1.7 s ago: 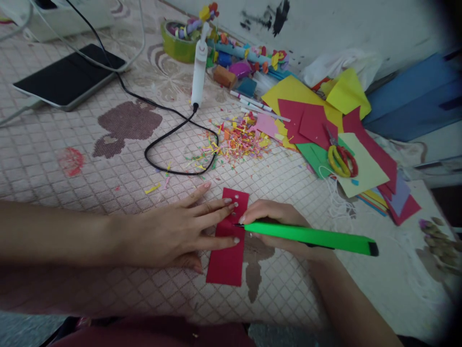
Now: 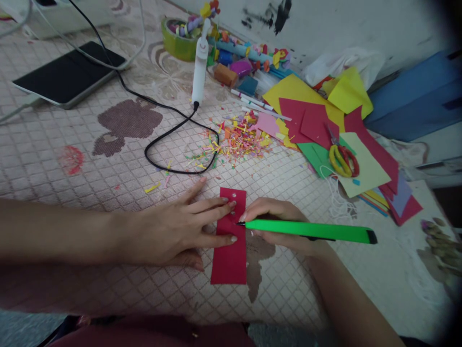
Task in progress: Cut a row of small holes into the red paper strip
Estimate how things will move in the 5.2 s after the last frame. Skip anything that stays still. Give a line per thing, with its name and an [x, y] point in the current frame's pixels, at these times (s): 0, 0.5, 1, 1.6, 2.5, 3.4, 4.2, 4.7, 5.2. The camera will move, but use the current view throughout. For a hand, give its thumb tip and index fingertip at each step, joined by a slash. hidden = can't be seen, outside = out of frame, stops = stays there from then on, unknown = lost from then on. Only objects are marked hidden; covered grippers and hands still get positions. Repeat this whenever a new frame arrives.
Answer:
green craft knife: [308, 230] [310, 234] [310, 234] [310, 233] [310, 233] [315, 238] [315, 245] [318, 250] [318, 252]

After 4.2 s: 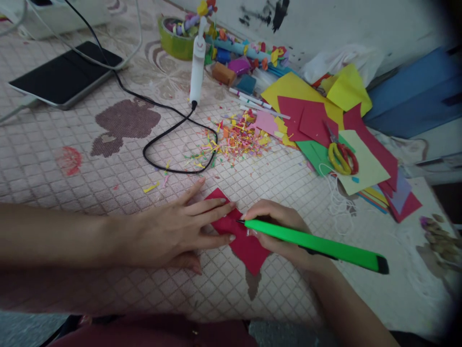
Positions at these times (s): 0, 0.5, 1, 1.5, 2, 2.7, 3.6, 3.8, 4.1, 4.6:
green craft knife: [314, 243] [317, 248] [317, 250] [318, 252] [318, 254] [318, 258] [315, 258] [317, 258] [317, 258] [313, 255]
left hand: [203, 268]/[231, 242] [204, 267]/[231, 240] [205, 270]/[234, 239] [204, 272]/[232, 238] [204, 259]/[229, 235] [204, 259]/[229, 237] [200, 235]/[233, 236] [202, 235]/[232, 236] [203, 233]/[233, 235] [211, 235]/[227, 235]

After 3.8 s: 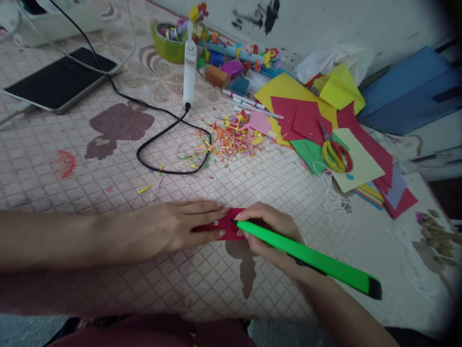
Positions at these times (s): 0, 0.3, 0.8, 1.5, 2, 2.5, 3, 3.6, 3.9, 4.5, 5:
left hand: [197, 235]/[226, 235] [197, 233]/[227, 234] [204, 234]/[222, 234] [208, 233]/[206, 235] [208, 237]/[223, 235] [202, 238]/[228, 239] [202, 248]/[230, 241] [205, 249]/[231, 243] [204, 253]/[230, 242] [207, 247]/[232, 240] [207, 256]/[233, 235]

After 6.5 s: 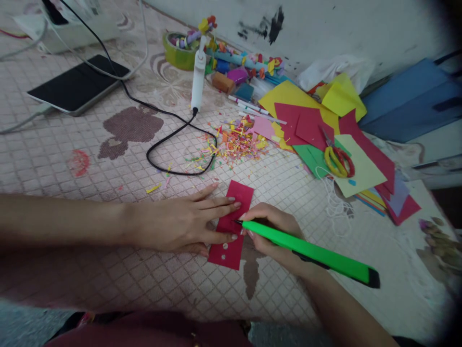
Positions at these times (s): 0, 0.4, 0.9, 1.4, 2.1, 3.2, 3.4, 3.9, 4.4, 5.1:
red paper strip: [232, 225] [232, 223] [232, 223] [232, 223] [231, 222] [228, 220] stops
left hand: [211, 249]/[233, 241] [210, 250]/[233, 240] [208, 248]/[234, 239] [207, 250]/[238, 239] [206, 252]/[232, 235] [208, 251]/[236, 232] [206, 253]/[232, 240] [209, 253]/[235, 239] stops

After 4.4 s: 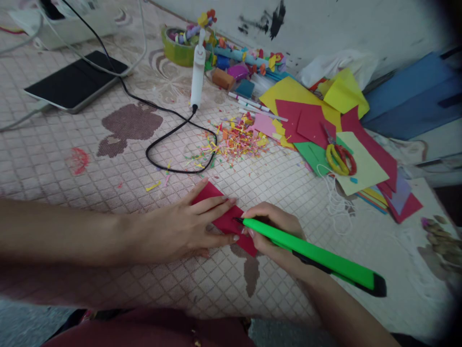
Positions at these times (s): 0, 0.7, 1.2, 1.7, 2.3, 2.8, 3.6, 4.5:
left hand: [210, 252]/[236, 239] [210, 253]/[237, 239] [210, 252]/[234, 237] [210, 244]/[234, 237] [206, 254]/[231, 237] [212, 252]/[235, 235] [208, 254]/[230, 231] [209, 261]/[232, 232]

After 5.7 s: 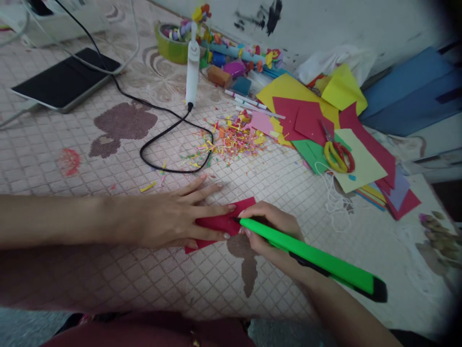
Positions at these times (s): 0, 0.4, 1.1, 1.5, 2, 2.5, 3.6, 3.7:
left hand: [194, 236]/[227, 237] [192, 245]/[227, 239] [202, 257]/[234, 240] [202, 257]/[234, 241] [200, 249]/[230, 242] [205, 263]/[235, 241] [204, 246]/[233, 236] [205, 240]/[232, 237]

